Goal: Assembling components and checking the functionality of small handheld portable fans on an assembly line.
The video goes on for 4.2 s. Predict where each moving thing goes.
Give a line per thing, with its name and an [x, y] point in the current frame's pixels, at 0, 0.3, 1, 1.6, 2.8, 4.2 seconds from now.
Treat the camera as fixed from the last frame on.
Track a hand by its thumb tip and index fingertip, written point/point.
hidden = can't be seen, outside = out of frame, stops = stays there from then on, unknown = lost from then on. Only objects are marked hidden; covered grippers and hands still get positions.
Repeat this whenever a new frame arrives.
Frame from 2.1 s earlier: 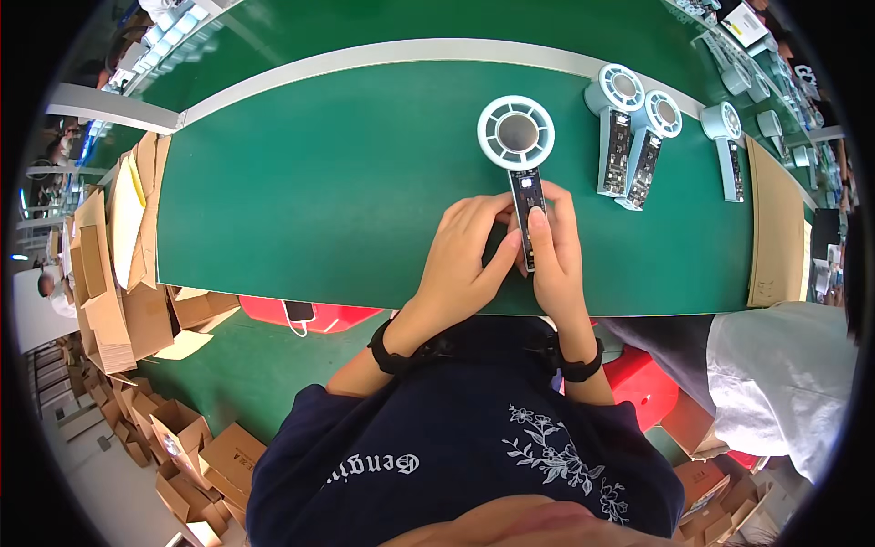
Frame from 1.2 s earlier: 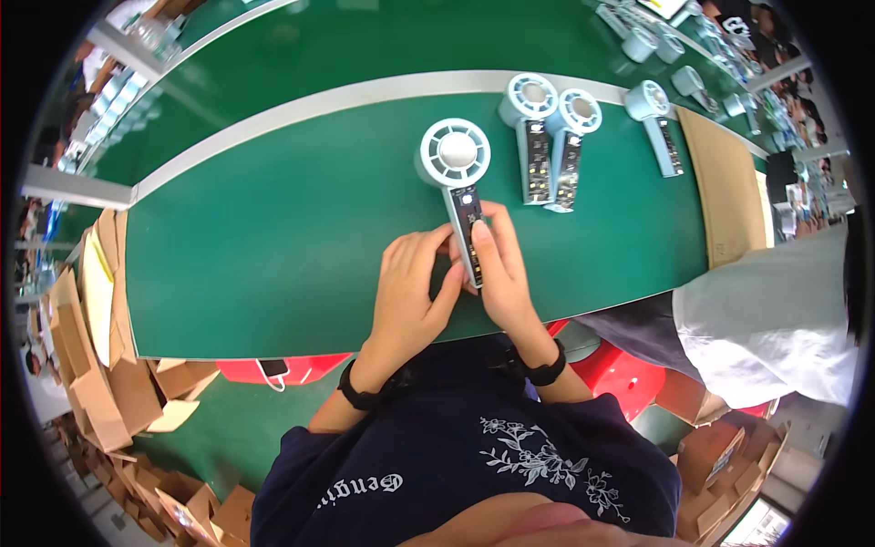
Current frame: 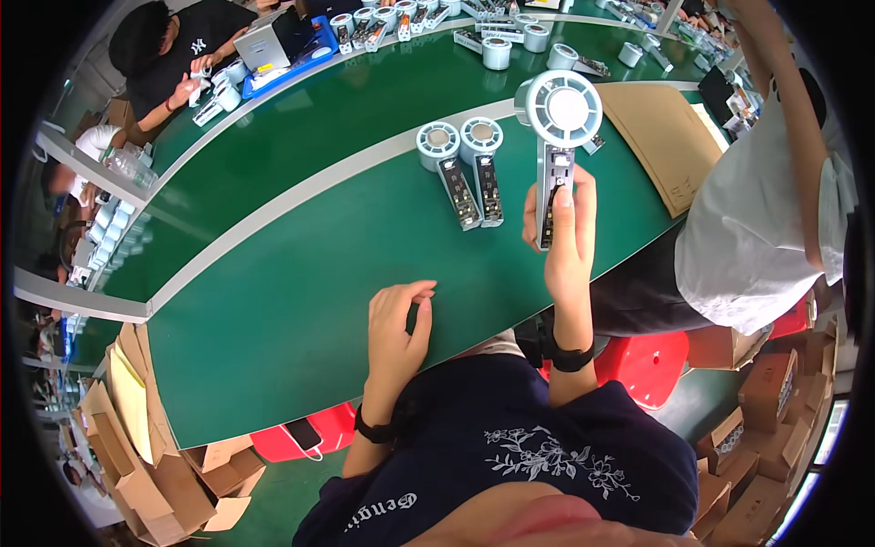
light blue handheld fan: [558, 150] [539, 157] [379, 276] [355, 282] [393, 276] [370, 289]
light blue handheld fan: [487, 49] [487, 49] [487, 49] [487, 49] [296, 222] [303, 223]
light blue fan with loose circuit board: [574, 60] [574, 60] [574, 60] [574, 60] [574, 60] [306, 281]
left hand: [424, 302]/[430, 287] [422, 303]/[429, 290] [395, 301]/[399, 274] [365, 298]/[377, 274] [402, 302]/[403, 275] [398, 319]/[374, 279]
right hand: [566, 190]/[548, 168] [550, 196]/[530, 177] [409, 289]/[402, 271] [516, 76]/[507, 86] [328, 200]/[309, 183] [351, 248]/[319, 239]

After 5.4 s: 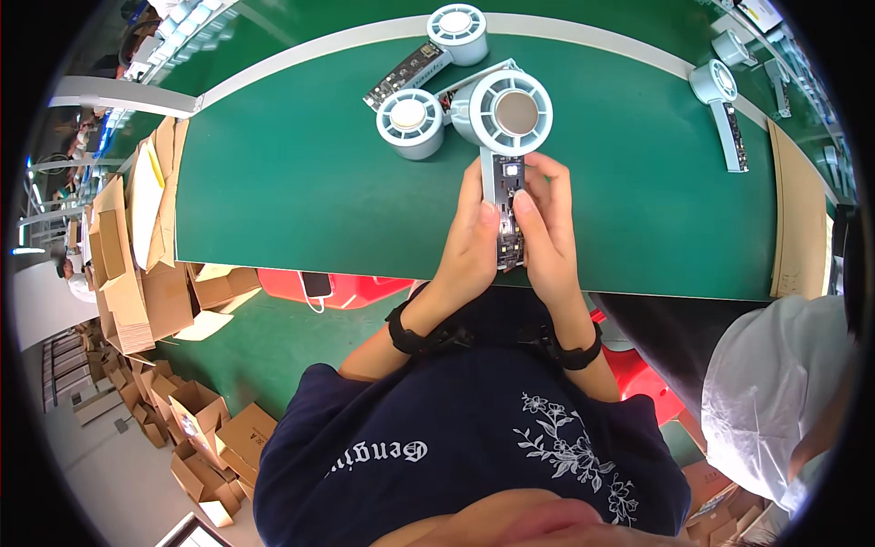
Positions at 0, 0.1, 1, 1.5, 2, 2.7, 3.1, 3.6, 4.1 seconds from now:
light blue handheld fan: [507, 157] [509, 161] [513, 163] [520, 163] [531, 165] [712, 153] [712, 146] [708, 108] [702, 87]
light blue handheld fan: [432, 55] [432, 55] [432, 55] [432, 55] [432, 55] [432, 55] [444, 37] [374, 76] [310, 118]
light blue fan with loose circuit board: [437, 109] [437, 109] [437, 109] [437, 109] [437, 109] [437, 109] [457, 101] [376, 130] [305, 169]
light blue handheld fan: [734, 51] [734, 51] [734, 51] [734, 51] [734, 51] [734, 51] [734, 51] [734, 51] outside
left hand: [486, 195]/[495, 154] [489, 197]/[500, 156] [507, 195]/[513, 157] [511, 195]/[519, 159] [509, 195]/[518, 160] [448, 104]/[448, 62] [463, 99]/[439, 56] [379, 144]/[373, 115] [381, 263]/[397, 237]
right hand: [518, 198]/[517, 157] [512, 199]/[523, 158] [523, 190]/[537, 153] [523, 200]/[565, 141] [536, 197]/[557, 144] [698, 162]/[703, 129] [705, 145]/[701, 116] [706, 112]/[703, 83] [637, 9]/outside

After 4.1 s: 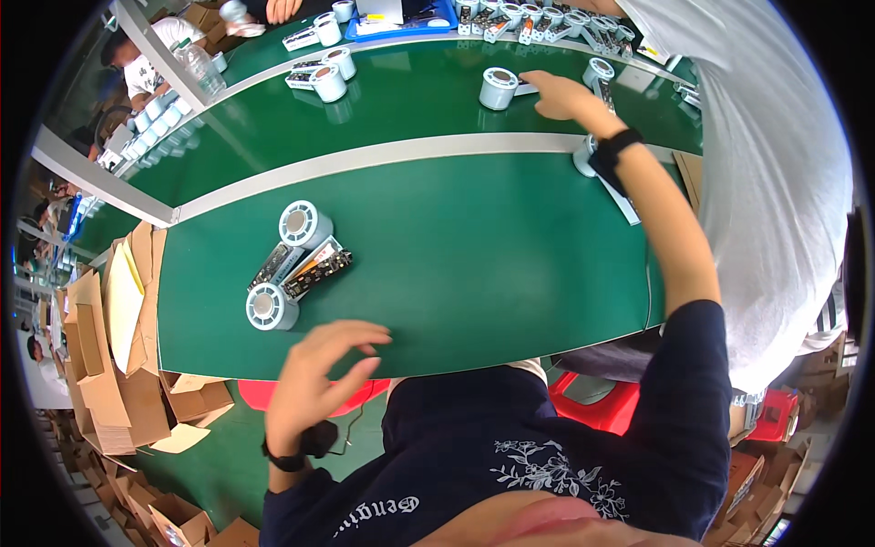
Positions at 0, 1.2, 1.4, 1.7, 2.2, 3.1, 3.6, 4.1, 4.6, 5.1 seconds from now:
light blue handheld fan: [513, 88] [363, 274] [366, 266] [364, 260] [378, 271] [455, 262] [454, 262] [457, 270] [452, 271] [459, 276]
light blue handheld fan: [600, 81] [600, 81] [551, 77] [542, 80] [536, 178] [496, 250] [503, 247] [508, 253] [510, 247] [517, 249]
left hand: [369, 366]/[379, 342] [390, 306]/[394, 278] [377, 297]/[392, 273] [369, 287]/[388, 263] [384, 289]/[396, 259] [450, 289]/[458, 262] [457, 294]/[465, 270] [463, 298]/[470, 275] [468, 295]/[476, 276] [473, 299]/[480, 279]
right hand: [538, 98]/[524, 74] [452, 108]/[460, 113] [542, 66]/[563, 74] [526, 92]/[537, 94] [569, 186]/[530, 208] [513, 275]/[490, 275] [513, 285]/[494, 278] [513, 287]/[496, 279] [521, 281]/[500, 282] [525, 283]/[504, 278]

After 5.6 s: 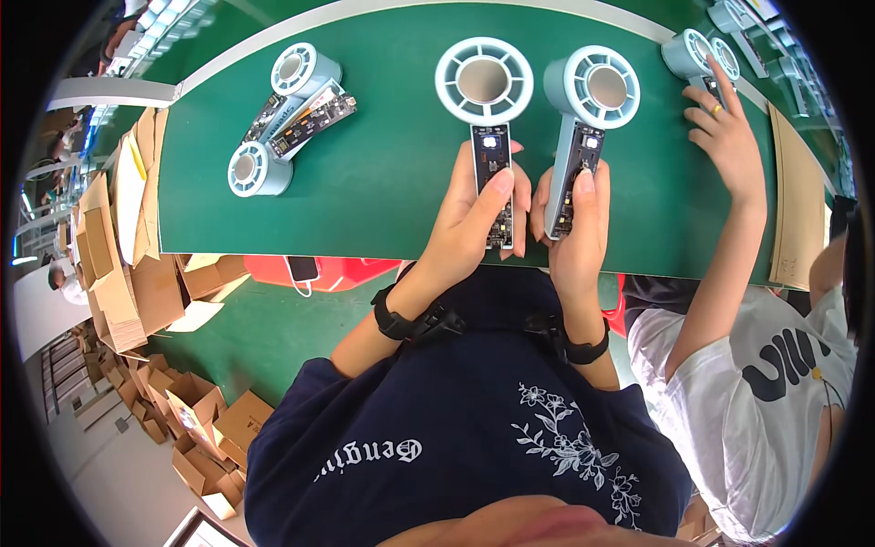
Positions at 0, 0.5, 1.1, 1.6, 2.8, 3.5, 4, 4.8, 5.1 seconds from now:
light blue handheld fan: [489, 127] [480, 132] [485, 129] [534, 123] [694, 120] stops
light blue handheld fan: [585, 129] [578, 144] [578, 141] [614, 148] [723, 160] stops
light blue handheld fan: hidden hidden hidden hidden [745, 9] [745, 9] outside [376, 146] [389, 122]
left hand: [498, 168]/[515, 146] [484, 158]/[505, 147] [487, 154]/[508, 143] [536, 150]/[553, 144] [711, 325]/[741, 306] [347, 370]/[361, 365] [276, 385]/[246, 375] [389, 156]/[413, 137] [397, 148]/[417, 123]
right hand: [594, 173]/[559, 166] [592, 173]/[548, 162] [586, 171]/[548, 164] [619, 176]/[576, 169] [719, 198]/[731, 186] outside outside [529, 87]/[508, 79] outside

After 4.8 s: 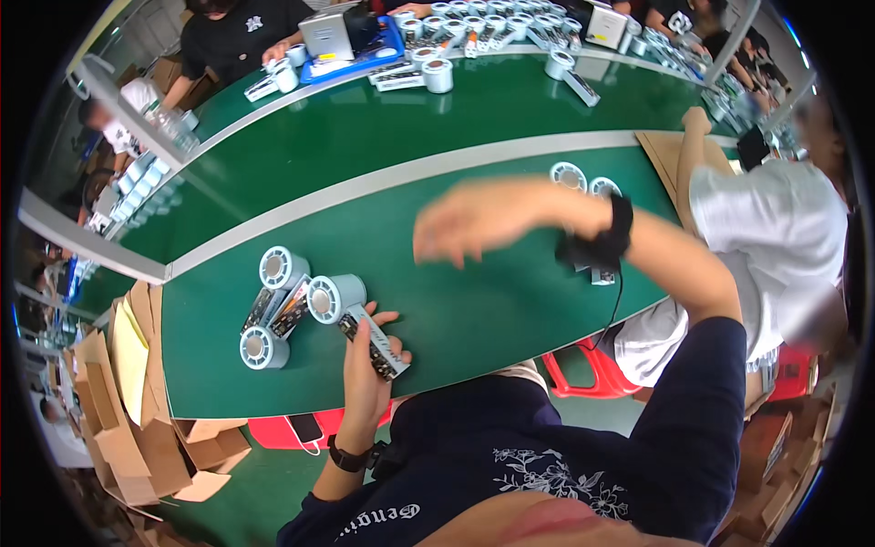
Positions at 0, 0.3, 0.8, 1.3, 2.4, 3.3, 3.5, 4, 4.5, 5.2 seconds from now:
light blue handheld fan: [351, 319] [357, 297] [360, 291] [352, 278] [381, 295] [384, 294] [384, 296] [392, 294] [381, 304] [368, 315]
light blue handheld fan: [567, 74] [567, 74] [539, 72] [441, 66] [432, 284] [432, 279] [433, 279] [434, 278] [427, 285] [423, 291]
left hand: [360, 324]/[373, 305] [365, 316]/[374, 294] [371, 319]/[377, 294] [372, 312]/[378, 285] [390, 313]/[393, 283] [409, 310]/[410, 287] [411, 310]/[411, 284] [402, 308]/[405, 280] stops
right hand: [438, 250]/[425, 245] [526, 84]/[529, 89] [552, 92]/[565, 89] [475, 73]/[482, 83] [458, 302]/[440, 292] [468, 295]/[450, 284] [470, 296]/[452, 284] [458, 297]/[445, 283] stops

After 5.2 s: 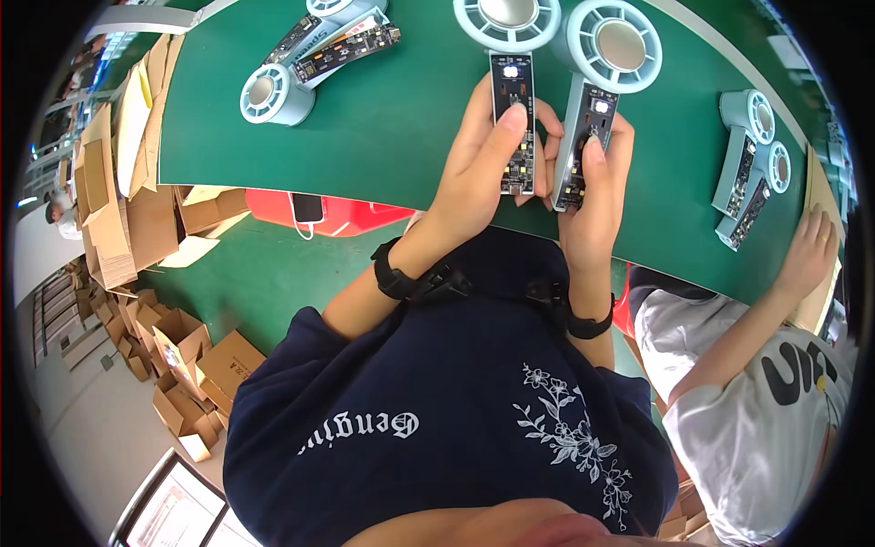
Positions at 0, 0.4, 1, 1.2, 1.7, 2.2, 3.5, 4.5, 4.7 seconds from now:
light blue handheld fan: [317, 22] [317, 22] [317, 22] [317, 22] [317, 22] [317, 22] [317, 22] [577, 89] [561, 92]
light blue fan with loose circuit board: [308, 75] [308, 75] [308, 75] [308, 75] [308, 75] [308, 75] [308, 102] [416, 94] [436, 84]
light blue handheld fan: [510, 57] [503, 69] [547, 90] [630, 128] [775, 171] [764, 121] [755, 121] stops
light blue handheld fan: [602, 92] [600, 102] [644, 149] [675, 189] [786, 225] [776, 149] [780, 161] stops
left hand: [510, 104]/[523, 71] [513, 102]/[531, 76] [534, 120]/[541, 84] [551, 159]/[561, 112] [710, 143]/[703, 137] [753, 117]/[734, 146] [316, 120]/[301, 122] [421, 132]/[425, 91] [447, 131]/[448, 86]
right hand: [599, 139]/[583, 110] [607, 140]/[577, 125] [632, 168]/[617, 129] [656, 206]/[670, 159] [749, 213]/[743, 188] [773, 150]/[753, 157] outside [609, 125]/[575, 125] [585, 136]/[559, 123]

